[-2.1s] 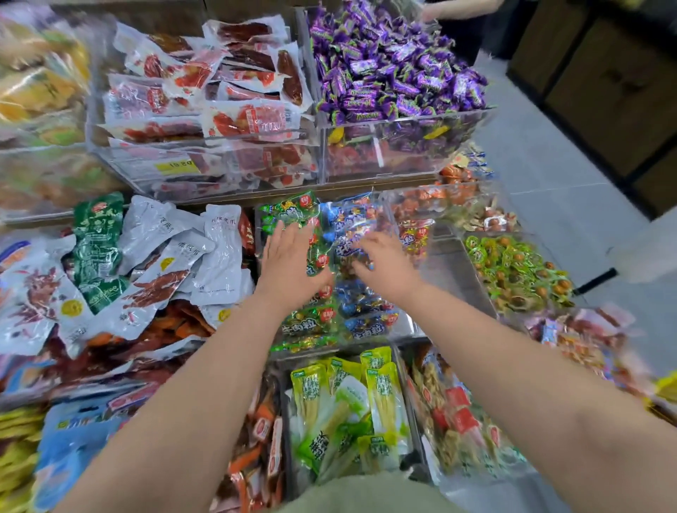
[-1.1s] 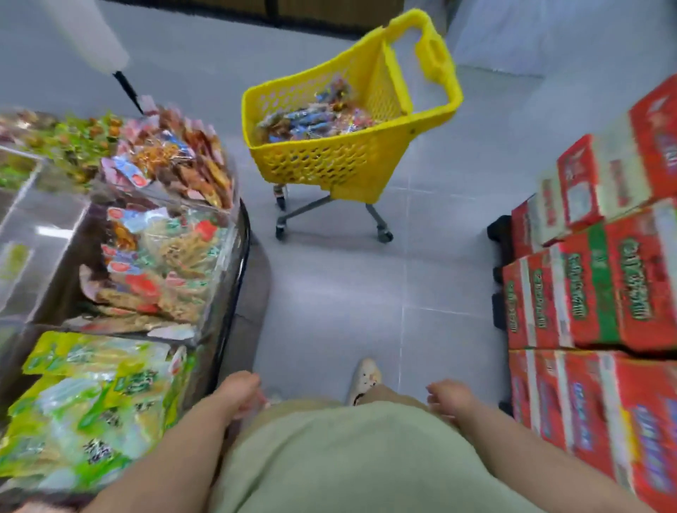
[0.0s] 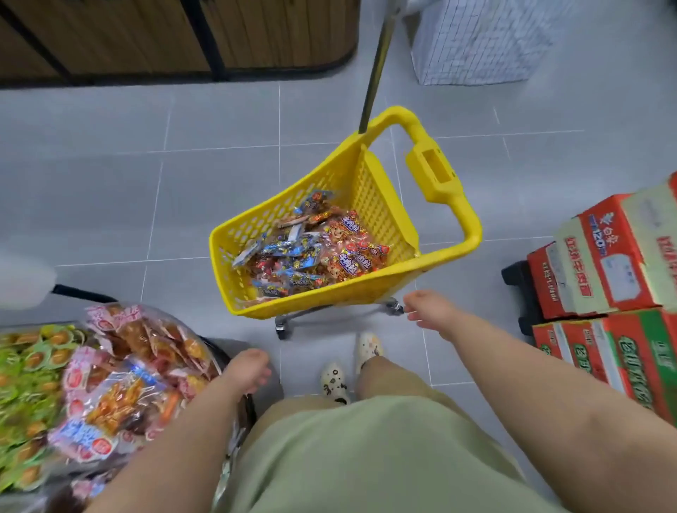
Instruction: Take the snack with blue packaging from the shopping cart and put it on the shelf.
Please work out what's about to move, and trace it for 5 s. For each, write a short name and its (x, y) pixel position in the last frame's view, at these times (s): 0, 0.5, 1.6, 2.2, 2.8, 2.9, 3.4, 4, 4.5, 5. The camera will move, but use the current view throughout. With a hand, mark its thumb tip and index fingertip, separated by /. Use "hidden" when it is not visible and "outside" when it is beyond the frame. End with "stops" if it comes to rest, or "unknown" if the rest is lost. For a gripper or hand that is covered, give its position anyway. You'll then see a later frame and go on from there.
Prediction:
blue beef cubes snack packet: hidden (280, 219) (307, 224) (246, 273) (242, 267) (246, 255) (252, 263) (249, 263) (235, 309) (228, 472)
blue beef cubes snack packet: hidden hidden (275, 227) (282, 239) (280, 249) (266, 254) (267, 267) (264, 266) (243, 298) (227, 453)
blue beef cubes snack packet: hidden (310, 211) (310, 211) (310, 211) (310, 211) (310, 211) (310, 210) (316, 223) (294, 250) (213, 431)
left hand: (264, 359)/(267, 368) (255, 285)/(256, 288) (235, 262)/(226, 269) (240, 274)/(243, 268) (240, 260)/(245, 257) (239, 236)/(254, 242) (264, 253)/(258, 259) (261, 253)/(255, 258) (242, 286)/(229, 286) (180, 468)/(207, 431)
right hand: (408, 303)/(406, 308) (333, 236)/(335, 240) (328, 231)/(334, 227) (285, 231)/(305, 232) (289, 244)/(292, 238) (279, 255)/(283, 245) (319, 192)/(320, 197) (324, 223)/(325, 217) (299, 252)/(309, 224) (256, 392)/(223, 420)

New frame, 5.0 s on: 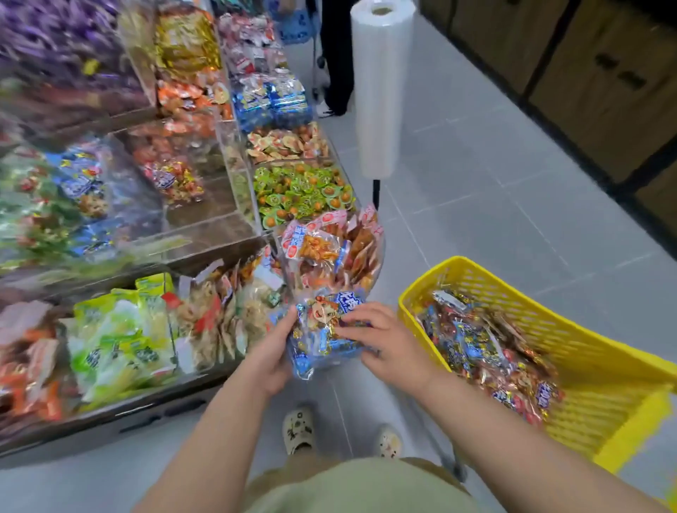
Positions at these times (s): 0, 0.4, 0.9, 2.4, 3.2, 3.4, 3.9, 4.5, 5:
blue beef cubes snack packet: (301, 344) (172, 378) (83, 377) hidden hidden hidden (38, 222) (21, 228) (27, 214)
blue beef cubes snack packet: (314, 338) (160, 376) (55, 372) outside outside outside outside outside outside
blue beef cubes snack packet: (328, 323) (181, 348) (100, 349) (110, 185) (109, 171) stops
left hand: (302, 309)/(326, 318) (152, 349)/(171, 341) (19, 341)/(64, 345) outside outside outside outside outside outside/(14, 195)
right hand: (366, 347)/(342, 328) (188, 356)/(180, 343) (76, 348)/(116, 320) (94, 214)/(65, 169) (68, 205)/(50, 158) (51, 174)/(42, 150) outside outside outside/(0, 166)

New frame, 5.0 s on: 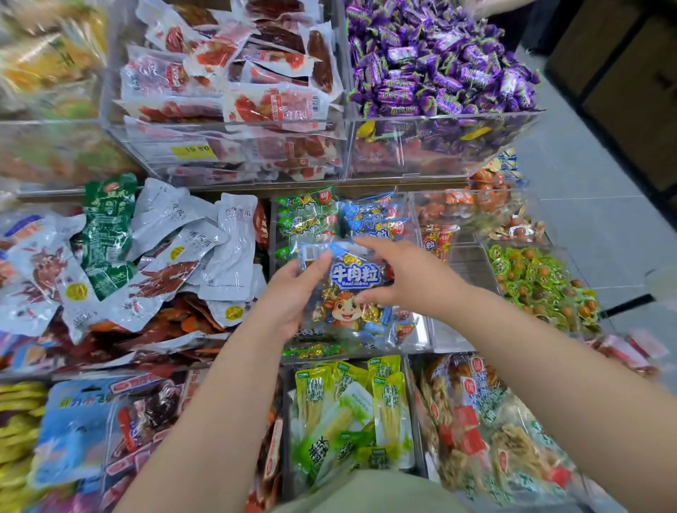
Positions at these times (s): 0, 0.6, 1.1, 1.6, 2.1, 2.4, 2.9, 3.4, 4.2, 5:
blue beef cubes snack packet: (317, 277) (293, 258) (315, 260) (361, 269) (386, 263) (375, 278) (374, 273) (374, 273) hidden hidden
blue beef cubes snack packet: (354, 293) (381, 254) (379, 249) (379, 249) (379, 249) (379, 249) (379, 249) (379, 249) hidden hidden
left hand: (331, 252)/(329, 260) (270, 235)/(251, 247) (305, 248)/(304, 246) (336, 284)/(357, 239) (363, 298)/(326, 250) (362, 317)/(322, 242) (357, 319)/(317, 246) (363, 303)/(337, 250) outside outside
right hand: (352, 300)/(351, 235) (384, 262)/(383, 225) (371, 262)/(361, 222) (381, 226)/(369, 246) (394, 259)/(406, 225) (388, 284)/(373, 237) (368, 287)/(353, 243) (391, 294)/(382, 274) outside outside

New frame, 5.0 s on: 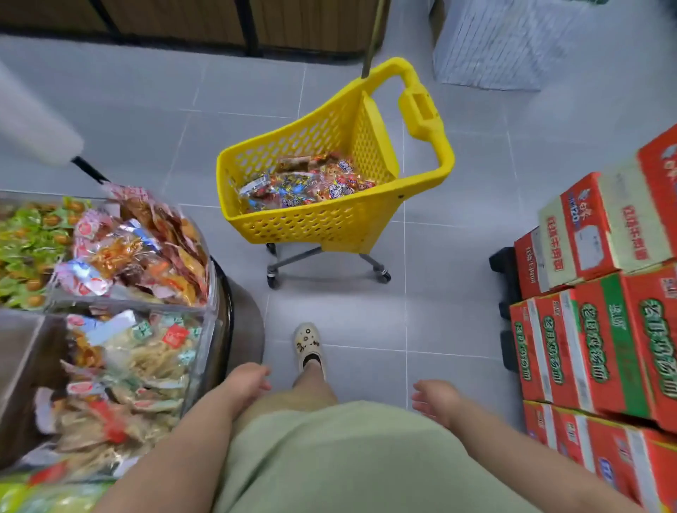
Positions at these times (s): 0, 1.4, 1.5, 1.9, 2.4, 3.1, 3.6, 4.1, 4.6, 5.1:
blue beef cubes snack packet: hidden (284, 198) (286, 199) (284, 177) (248, 179) (241, 200) (244, 197) (226, 193) (218, 205) (218, 175)
blue beef cubes snack packet: hidden (273, 133) (273, 133) (273, 133) (273, 133) (287, 174) (288, 166) (220, 158) (209, 177) (207, 149)
blue beef cubes snack packet: hidden (253, 177) (253, 177) (253, 177) (253, 177) (253, 177) (253, 177) (253, 177) (255, 184) (260, 152)
left hand: (267, 373)/(270, 378) (236, 211)/(233, 220) (235, 213)/(235, 221) (231, 221)/(230, 230) (244, 163)/(250, 175) (242, 200)/(243, 195) (243, 194)/(243, 193) (230, 174)/(239, 189) (217, 191)/(215, 203) (221, 168)/(214, 168)
right hand: (415, 389)/(415, 393) (301, 199)/(304, 199) (299, 204)/(302, 200) (291, 173)/(293, 171) (254, 166)/(258, 171) (297, 190)/(307, 169) (289, 177)/(308, 173) (252, 192)/(235, 182) (261, 186)/(270, 191) (273, 141)/(270, 140)

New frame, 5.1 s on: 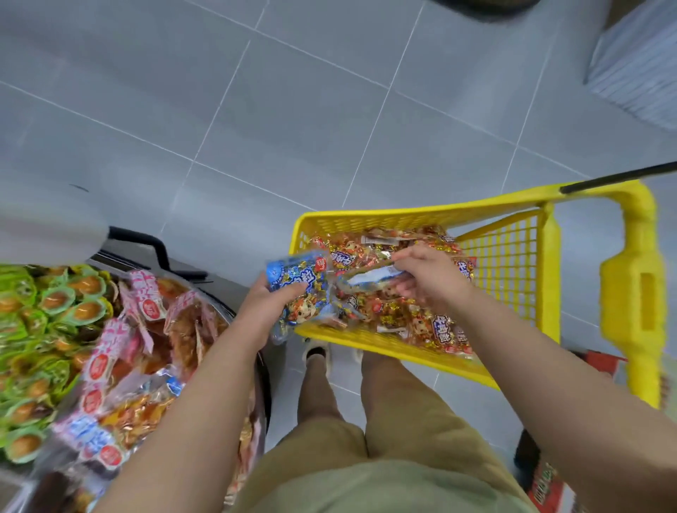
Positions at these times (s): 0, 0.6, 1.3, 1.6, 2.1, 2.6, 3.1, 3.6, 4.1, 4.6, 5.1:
blue beef cubes snack packet: (299, 293) (309, 311) (274, 427) outside outside outside outside outside outside outside outside
blue beef cubes snack packet: (300, 287) (308, 314) (276, 459) outside outside outside outside hidden hidden hidden hidden
blue beef cubes snack packet: (370, 279) (384, 317) (390, 392) outside outside outside outside hidden hidden hidden hidden
left hand: (306, 283)/(296, 277) (310, 290)/(305, 281) (254, 426)/(209, 416) outside outside outside outside outside unknown
right hand: (394, 264)/(389, 261) (396, 261)/(384, 265) (354, 296)/(352, 304) (258, 439)/(257, 469) outside outside outside outside outside outside unknown

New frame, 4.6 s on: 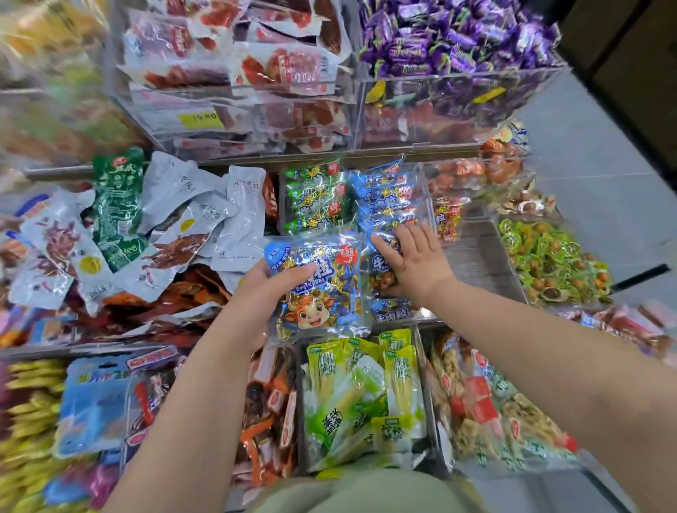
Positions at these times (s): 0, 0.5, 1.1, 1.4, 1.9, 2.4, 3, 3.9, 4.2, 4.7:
blue beef cubes snack packet: (317, 289) (340, 303) (318, 287) (322, 289) (359, 298) (402, 286) (392, 283) stops
blue beef cubes snack packet: (317, 283) (351, 296) (406, 263) (390, 266) (397, 248) stops
left hand: (318, 268)/(308, 257) (358, 266)/(334, 262) (310, 252)/(283, 249) (316, 258)/(292, 253) (347, 254)/(331, 261) (372, 263)/(359, 247) (363, 325)/(341, 240) (371, 314)/(338, 238) (370, 312)/(339, 236) (366, 312)/(336, 239)
right hand: (376, 290)/(373, 227) (356, 310)/(356, 239) (417, 264)/(444, 244) (386, 271)/(387, 245) (398, 244)/(410, 214) (411, 282)/(419, 257) (404, 283)/(406, 265) (380, 295)/(369, 217) (374, 303)/(373, 234) (371, 306)/(367, 237)

